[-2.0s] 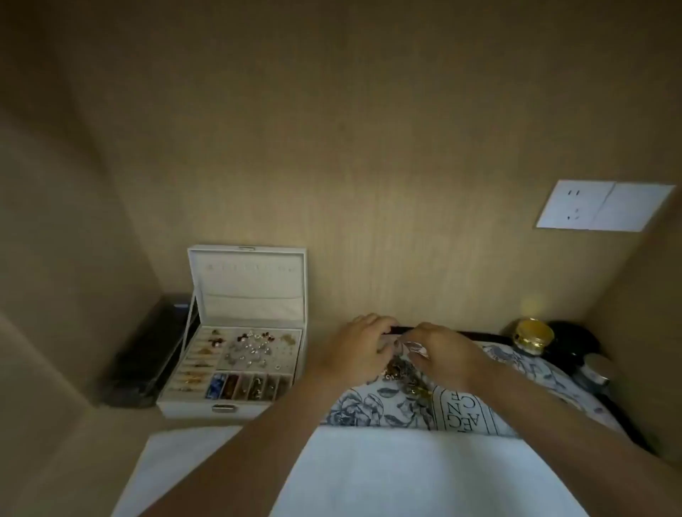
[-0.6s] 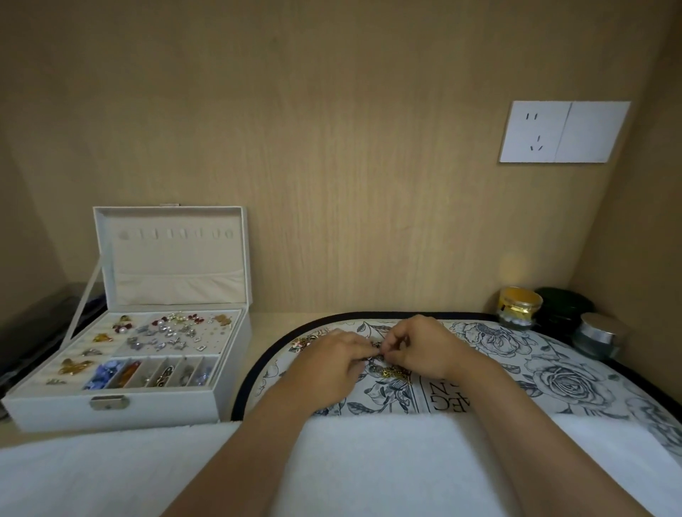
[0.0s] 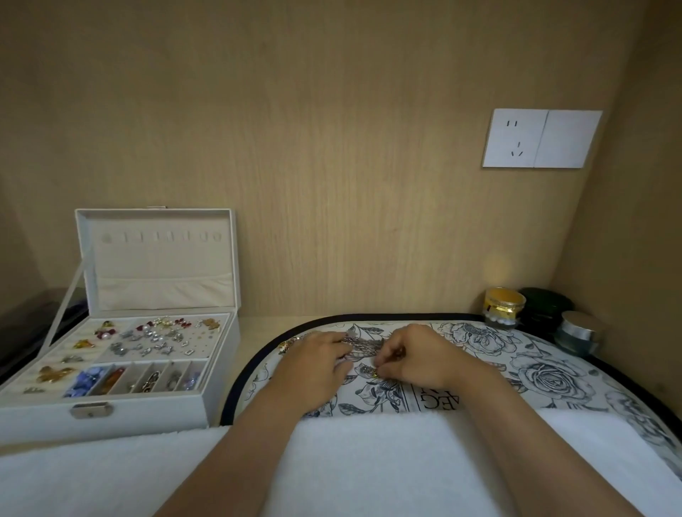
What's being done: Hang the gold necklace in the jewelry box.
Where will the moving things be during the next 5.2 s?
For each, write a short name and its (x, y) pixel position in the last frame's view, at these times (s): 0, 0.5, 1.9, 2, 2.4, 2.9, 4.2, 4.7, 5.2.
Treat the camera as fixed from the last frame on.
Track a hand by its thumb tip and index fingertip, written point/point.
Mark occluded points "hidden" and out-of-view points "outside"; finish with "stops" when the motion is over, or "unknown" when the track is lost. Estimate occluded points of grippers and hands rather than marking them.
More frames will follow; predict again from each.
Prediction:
gold necklace: (376, 373) (373, 371) (371, 372) (373, 373) (361, 375) (371, 364) (347, 354) (344, 369) (329, 391)
left hand: (352, 355)/(357, 339) (357, 356)/(359, 359) (298, 338)/(289, 363) (296, 345)/(286, 361) (345, 370)/(346, 368) (354, 372)/(354, 368) (323, 336)/(327, 347) (326, 351)/(325, 364) (312, 380)/(281, 394)
right hand: (376, 371)/(375, 368) (379, 360)/(379, 365) (357, 349)/(346, 344) (367, 351)/(357, 348) (369, 376)/(365, 373) (366, 340)/(365, 345) (364, 333)/(354, 347) (366, 343)/(365, 358) (356, 374)/(350, 379)

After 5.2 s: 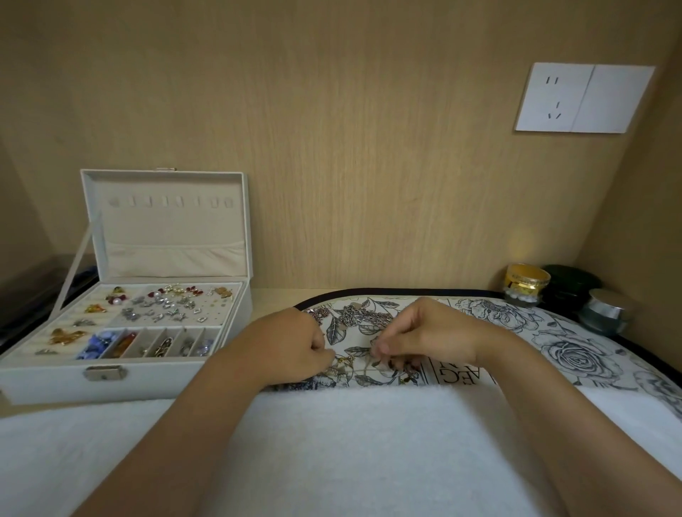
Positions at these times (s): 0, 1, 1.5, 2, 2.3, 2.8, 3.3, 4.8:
gold necklace: (346, 362) (359, 338) (365, 335) (362, 344) (359, 342) (361, 349) (360, 342) (379, 323)
left hand: (328, 351)/(297, 363) (332, 314)/(338, 323) (330, 308)/(336, 315) (336, 335)/(336, 327) (321, 344)/(325, 344) (320, 343)/(325, 344) (334, 344)/(333, 354) (375, 307)/(380, 316)
right hand: (375, 346)/(369, 350) (389, 322)/(382, 318) (403, 304)/(387, 299) (396, 317)/(382, 322) (386, 313)/(374, 308) (389, 348)/(393, 352) (420, 343)/(428, 347) (406, 301)/(411, 312)

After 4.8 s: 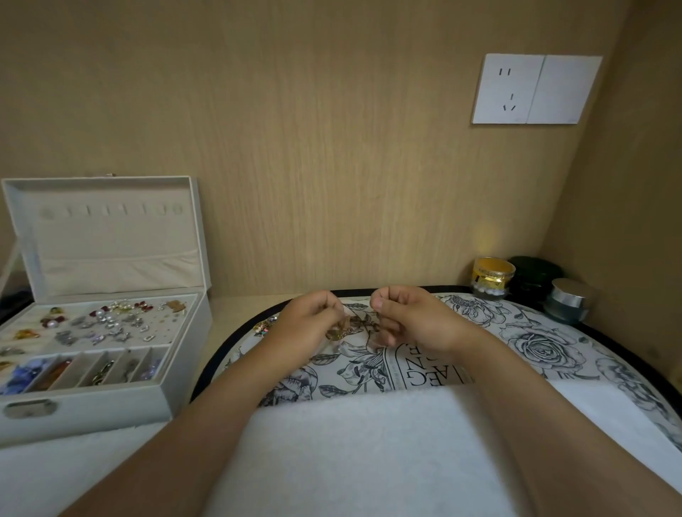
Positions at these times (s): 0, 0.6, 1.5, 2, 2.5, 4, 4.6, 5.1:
gold necklace: (343, 328) (332, 330) (339, 347) (335, 349) (318, 344) (343, 362) (256, 321) (257, 373)
left hand: (339, 311)/(343, 320) (325, 298)/(329, 307) (322, 322)/(324, 326) (320, 343)/(316, 341) (285, 349)/(288, 361) (305, 326)/(321, 315) (253, 267)/(241, 297) (287, 302)/(288, 322)
right hand: (370, 304)/(375, 314) (363, 311)/(357, 317) (351, 367)/(357, 371) (344, 344)/(330, 337) (367, 324)/(368, 332) (335, 298)/(336, 319) (340, 289)/(336, 307) (289, 326)/(270, 311)

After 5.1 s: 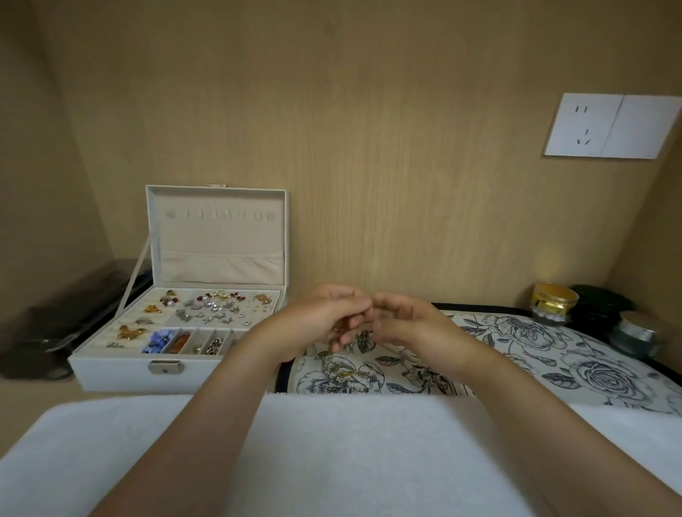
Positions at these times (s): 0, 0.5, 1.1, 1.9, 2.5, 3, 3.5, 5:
gold necklace: (341, 362) (294, 308) (230, 234) (167, 205) (166, 227) (164, 229) (172, 225) (168, 230)
left hand: (370, 304)/(372, 321) (318, 267)/(309, 282) (215, 208)/(216, 218) (150, 203)/(136, 219) (159, 231)/(159, 242) (144, 239)/(157, 235) (185, 256)/(193, 259) (173, 270)/(176, 240)
right hand: (369, 325)/(351, 310) (352, 273)/(339, 284) (231, 217)/(229, 231) (177, 196)/(181, 206) (170, 237)/(163, 254) (153, 260)/(154, 275) (181, 233)/(180, 246) (181, 225)/(175, 227)

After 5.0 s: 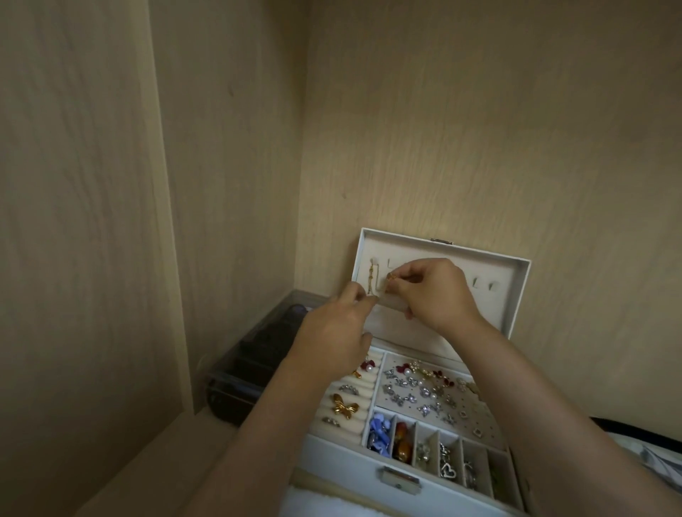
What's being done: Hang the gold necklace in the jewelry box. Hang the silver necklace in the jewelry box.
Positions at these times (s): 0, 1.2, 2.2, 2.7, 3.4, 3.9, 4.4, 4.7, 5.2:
silver necklace: hidden hidden outside outside (650, 496) (663, 491) (622, 458) (608, 465) (508, 305)
left hand: (374, 328)/(380, 292) (447, 324)/(448, 308) outside outside (645, 467)/(663, 505) (629, 442)/(646, 466) (619, 424)/(636, 451) (637, 420)/(638, 434) (491, 277)/(496, 283)
right hand: (391, 278)/(388, 281) (460, 335)/(450, 329) outside outside (669, 445)/(633, 478) outside (672, 462)/(643, 450) (672, 480)/(649, 494) (554, 318)/(558, 341)

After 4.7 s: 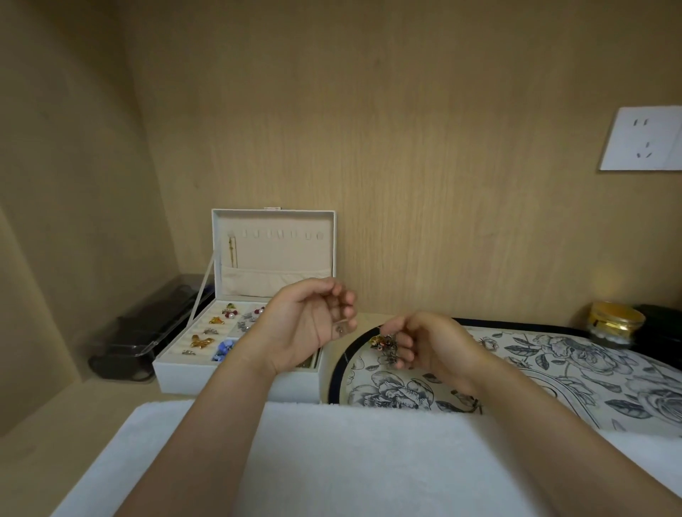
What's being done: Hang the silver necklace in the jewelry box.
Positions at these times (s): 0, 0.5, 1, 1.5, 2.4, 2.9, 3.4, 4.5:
silver necklace: (346, 323) (275, 233) (227, 224) (226, 232) (226, 246) (228, 245) (217, 243) (227, 246)
left hand: (340, 287)/(337, 293) (267, 222)/(265, 224) (229, 224)/(224, 233) (227, 230)/(221, 248) (232, 261)/(241, 256) (247, 262)/(251, 267) (235, 265)/(237, 251) (239, 271)/(241, 255)
right hand: (404, 328)/(384, 338) (325, 243)/(321, 256) (252, 218)/(256, 228) (253, 224)/(259, 234) (245, 266)/(238, 278) (254, 262)/(244, 270) (245, 258)/(242, 269) (245, 277)/(243, 273)

